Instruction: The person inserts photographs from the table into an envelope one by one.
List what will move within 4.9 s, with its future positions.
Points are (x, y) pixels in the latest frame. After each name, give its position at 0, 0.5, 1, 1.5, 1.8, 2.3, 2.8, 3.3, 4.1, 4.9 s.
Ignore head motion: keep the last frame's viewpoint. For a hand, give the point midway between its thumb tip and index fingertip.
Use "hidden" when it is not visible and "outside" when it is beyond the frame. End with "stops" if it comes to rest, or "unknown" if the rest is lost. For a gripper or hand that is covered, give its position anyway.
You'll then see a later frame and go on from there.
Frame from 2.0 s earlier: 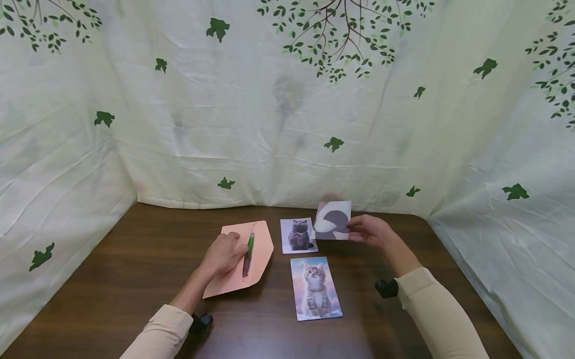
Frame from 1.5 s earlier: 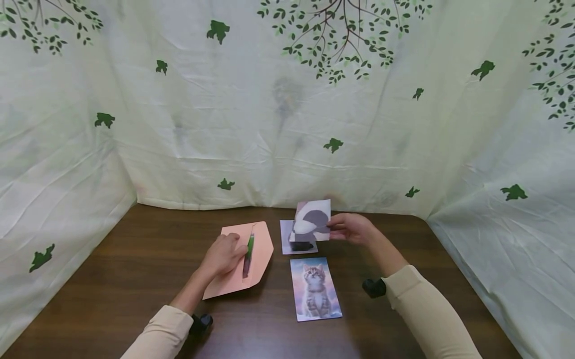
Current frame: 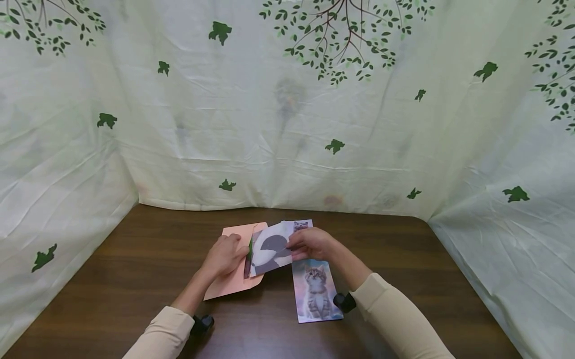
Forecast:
gray and white animal photo: (271, 248) (263, 250) (257, 249) (255, 250) (253, 250) (252, 253) stops
right hand: (278, 243) (269, 244) (261, 242) (255, 245) (251, 247) (247, 251) (245, 251) (254, 243) (305, 236) (325, 249)

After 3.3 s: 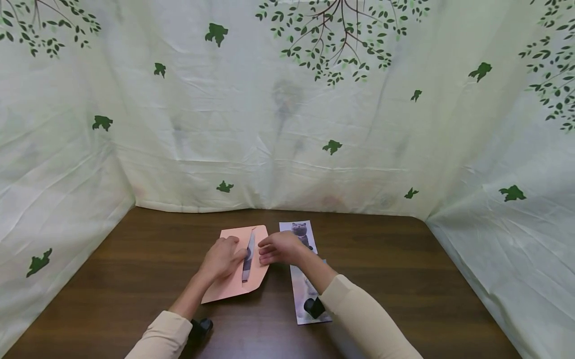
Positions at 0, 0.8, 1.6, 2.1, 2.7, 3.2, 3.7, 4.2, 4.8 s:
pastel tabby kitten photo: (308, 291) (308, 291) (308, 291) (308, 291) (308, 291) (316, 294) (316, 293) (320, 290) (316, 287)
right hand: (251, 245) (303, 237) (323, 250) (322, 257) (319, 256) (317, 260) (319, 261) (322, 258) (321, 256)

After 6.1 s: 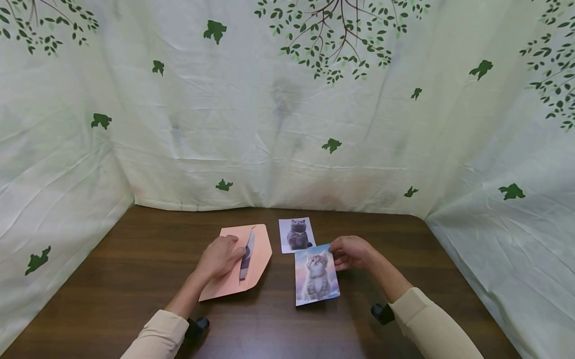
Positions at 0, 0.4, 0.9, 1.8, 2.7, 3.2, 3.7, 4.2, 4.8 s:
pastel tabby kitten photo: (316, 274) (316, 270) (310, 264) (295, 249) (272, 249) (266, 252) (262, 255) stops
right hand: (321, 248) (321, 246) (316, 239) (304, 228) (284, 228) (279, 231) (273, 233) stops

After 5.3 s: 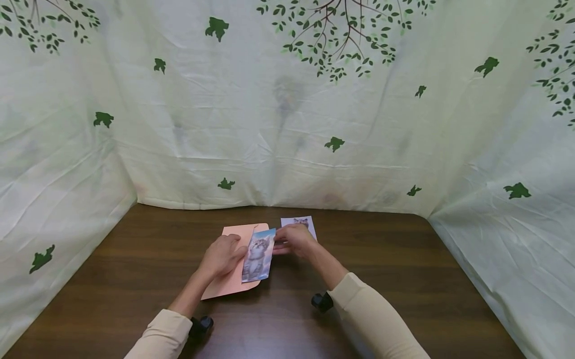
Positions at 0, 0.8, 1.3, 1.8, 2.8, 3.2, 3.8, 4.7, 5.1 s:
right hand: (266, 235) (256, 239) (250, 240) (247, 240) (262, 235) (286, 229) (310, 231) stops

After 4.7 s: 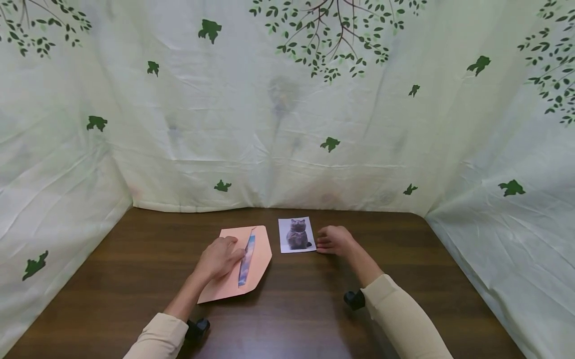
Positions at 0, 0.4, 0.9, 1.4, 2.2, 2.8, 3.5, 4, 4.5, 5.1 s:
dark gray cat photo: (296, 234) (294, 234) (292, 235) (290, 232) (288, 229) (286, 229) (285, 229) (285, 229) (288, 229) (293, 225)
right hand: (311, 232) (310, 232) (306, 233) (302, 231) (298, 231) (292, 230) (288, 230) (287, 231) (291, 231) (300, 228)

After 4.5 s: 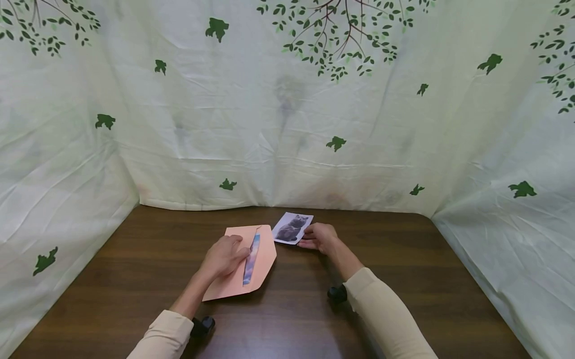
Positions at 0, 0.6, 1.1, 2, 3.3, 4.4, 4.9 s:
dark gray cat photo: (293, 228) (299, 224) (298, 225) (279, 241) (259, 252) (254, 253) (252, 253)
right hand: (296, 230) (305, 227) (305, 226) (287, 239) (263, 250) (252, 250) (249, 249)

